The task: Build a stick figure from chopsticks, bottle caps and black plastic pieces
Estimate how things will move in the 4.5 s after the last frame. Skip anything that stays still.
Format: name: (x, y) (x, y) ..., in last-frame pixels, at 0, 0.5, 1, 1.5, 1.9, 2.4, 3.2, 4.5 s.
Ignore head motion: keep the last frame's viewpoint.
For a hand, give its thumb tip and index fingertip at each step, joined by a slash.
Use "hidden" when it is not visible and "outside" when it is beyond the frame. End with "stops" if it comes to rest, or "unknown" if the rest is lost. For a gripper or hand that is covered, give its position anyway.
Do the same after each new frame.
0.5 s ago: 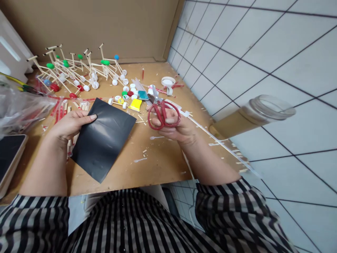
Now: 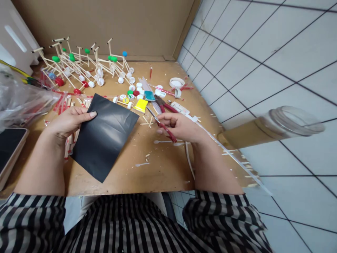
red-handled scissors: (162, 126) (161, 131) (159, 131) (158, 131) (158, 131) (157, 132) (157, 132) (154, 133)
left hand: (102, 116)/(97, 119) (104, 119)/(98, 120) (106, 120)/(101, 119) (106, 121)/(101, 121) (106, 122)/(101, 121) (108, 121)/(103, 121) (104, 120)/(102, 123) (107, 123)/(103, 124)
right hand: (153, 132)/(151, 123) (152, 135)/(144, 130) (149, 135)/(141, 130) (150, 136)/(140, 131) (149, 136)/(141, 132) (148, 136)/(141, 133) (149, 137)/(143, 137) (146, 137)/(140, 136)

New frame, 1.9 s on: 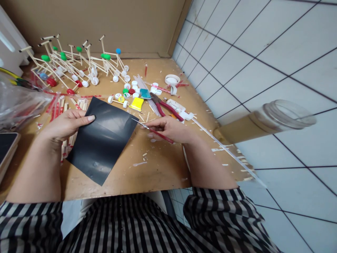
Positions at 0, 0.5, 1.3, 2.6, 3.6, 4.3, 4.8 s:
red-handled scissors: (153, 130) (153, 131) (152, 131) (150, 131) (147, 132) stops
right hand: (145, 134)/(137, 131) (144, 135)/(137, 132) (145, 136)/(139, 136) (142, 136)/(136, 135) (141, 136)/(134, 133) (141, 136)/(139, 138) (139, 137)/(140, 139)

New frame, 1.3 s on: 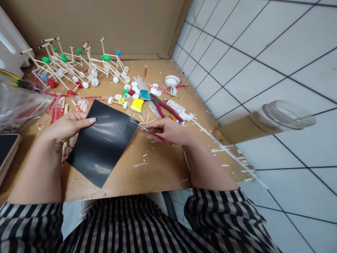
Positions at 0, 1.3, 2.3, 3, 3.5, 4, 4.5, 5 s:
black plastic sheet: (103, 142) (103, 143) (102, 144) (104, 145) (103, 146) (103, 147) stops
red-handled scissors: (152, 132) (150, 132) (147, 133) stops
left hand: (99, 122)/(97, 125) (101, 124)/(97, 126) (101, 124)/(98, 128) (102, 124)/(101, 126) (103, 128)/(99, 128) unknown
right hand: (145, 137)/(139, 137) (142, 137)/(136, 136) (141, 137)/(135, 133) (141, 137)/(139, 139) (139, 138)/(141, 140) (139, 138)/(145, 140) (137, 138)/(146, 141) (136, 140)/(140, 141)

